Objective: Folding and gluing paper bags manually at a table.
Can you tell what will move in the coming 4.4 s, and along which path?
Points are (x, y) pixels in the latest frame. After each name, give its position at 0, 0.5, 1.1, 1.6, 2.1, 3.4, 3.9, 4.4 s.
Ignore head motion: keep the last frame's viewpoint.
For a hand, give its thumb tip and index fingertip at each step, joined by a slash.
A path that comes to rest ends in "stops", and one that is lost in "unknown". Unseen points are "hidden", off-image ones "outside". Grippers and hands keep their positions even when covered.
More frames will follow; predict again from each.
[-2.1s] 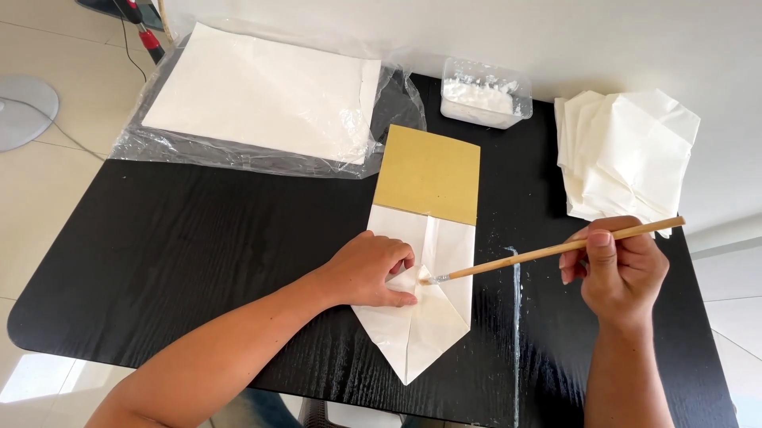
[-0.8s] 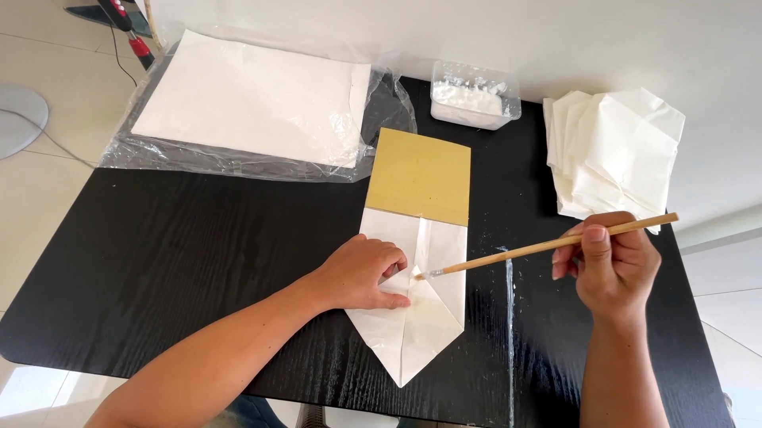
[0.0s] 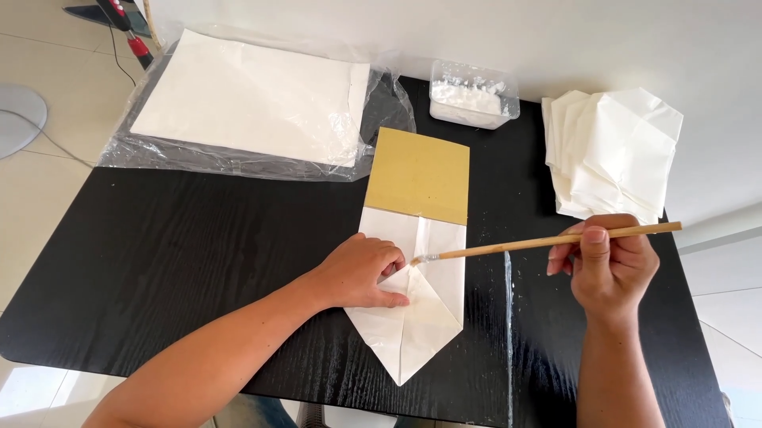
wooden glue brush: (547, 243) (528, 246) (519, 259) (531, 266) (527, 270) (539, 265) (541, 258) (530, 260)
left hand: (403, 303)/(394, 276) (401, 310)/(391, 276) (401, 314)/(404, 259) (401, 316)/(406, 252) (402, 315)/(406, 248) stops
right hand: (589, 224)/(581, 233) (569, 227)/(561, 233) (557, 238)/(557, 248) (568, 247)/(566, 259) (559, 254)/(562, 268) (578, 251)/(568, 257) (584, 238)/(575, 247) (570, 236)/(564, 246)

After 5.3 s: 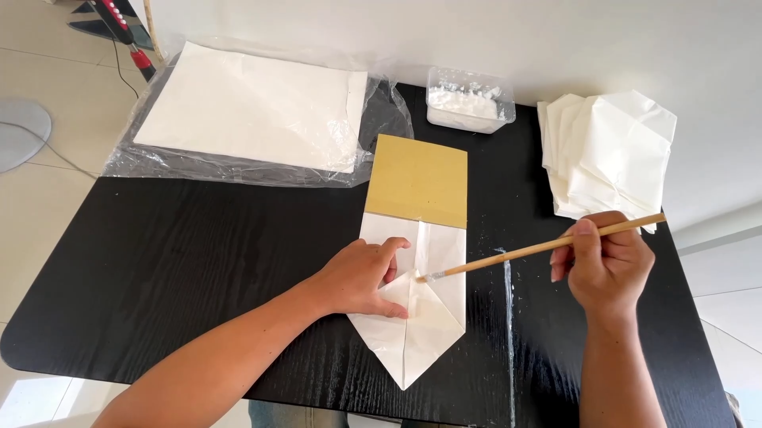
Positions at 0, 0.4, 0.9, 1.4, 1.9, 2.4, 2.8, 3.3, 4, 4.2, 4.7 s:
wooden glue brush: (541, 247) (561, 249) (562, 250) (560, 252) (542, 252) (549, 261) (538, 267) (538, 259) (543, 260) (537, 257) (582, 254)
left hand: (401, 319)/(405, 247) (401, 319)/(405, 247) (402, 318)/(406, 247) (401, 319)/(406, 248) (401, 320)/(405, 248) (401, 319)/(406, 248) (401, 320)/(405, 249) (401, 320)/(406, 248) (403, 320)/(398, 220) stops
right hand: (584, 222)/(578, 232) (606, 220)/(600, 231) (609, 222)/(601, 233) (602, 225)/(596, 234) (587, 226)/(579, 237) (589, 236)/(581, 245) (578, 246)/(572, 254) (579, 240)/(571, 249) (588, 242)/(579, 251) (583, 241)/(575, 250) (639, 235)/(624, 243)

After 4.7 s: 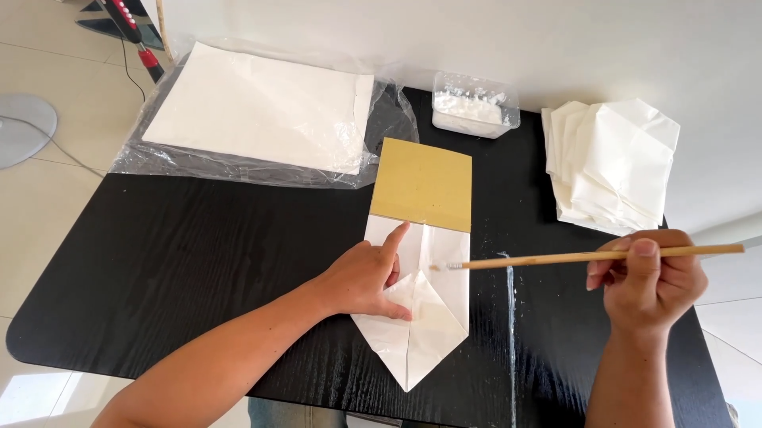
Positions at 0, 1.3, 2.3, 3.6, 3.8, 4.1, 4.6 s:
wooden glue brush: (586, 257) (569, 258) (547, 249) (546, 245) (557, 235) (605, 163) (534, 128)
left hand: (407, 321)/(405, 223) (408, 320)/(407, 226) (408, 319)/(406, 224) (407, 320)/(404, 221) (407, 321)/(403, 222) (405, 320)/(406, 267) (404, 323)/(403, 285)
right hand: (643, 238)/(627, 247) (612, 237)/(602, 244) (588, 235)/(579, 239) (589, 229)/(581, 233) (613, 221)/(603, 227) (671, 160)/(662, 164) (584, 125)/(571, 134)

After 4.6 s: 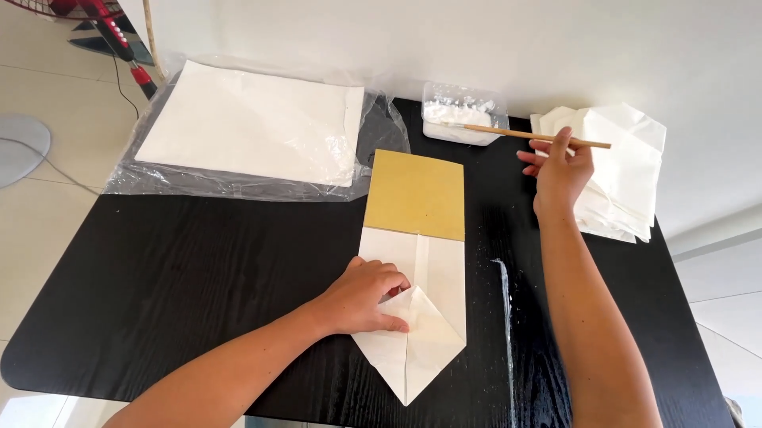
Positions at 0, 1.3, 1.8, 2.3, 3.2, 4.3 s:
white paper bag with yellow card insert: (413, 265) (419, 262) (412, 268) (415, 304) (409, 328) (417, 293)
left hand: (406, 332)/(403, 294) (405, 323)/(400, 318) (402, 331)/(397, 329) outside/(399, 367) outside/(395, 415) (405, 374)/(387, 343)
right hand: (574, 131)/(562, 140) (423, 330)/(427, 318) (406, 400)/(416, 338) outside/(413, 382) outside/(429, 418) (415, 381)/(437, 355)

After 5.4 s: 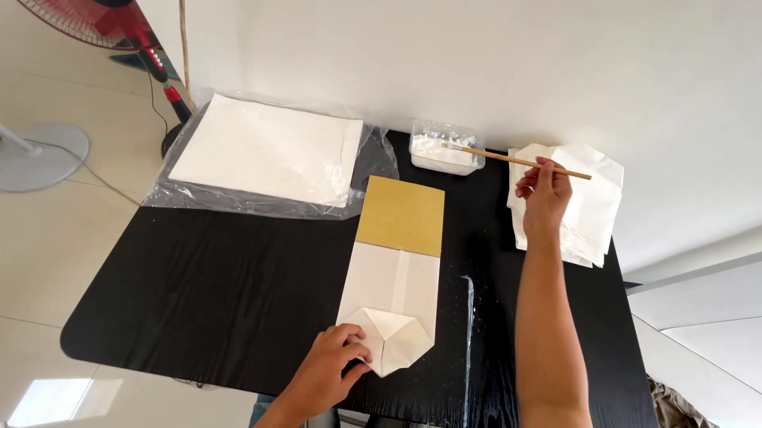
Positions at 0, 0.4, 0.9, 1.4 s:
wooden glue brush: (516, 160) (534, 223) (513, 379) (489, 408)
left hand: (367, 373)/(368, 366) (362, 382)/(367, 382) (378, 392)/(364, 350) (379, 391)/(369, 331)
right hand: (550, 164)/(537, 160) (597, 227)/(573, 228) (563, 383)/(542, 382) (521, 415)/(509, 413)

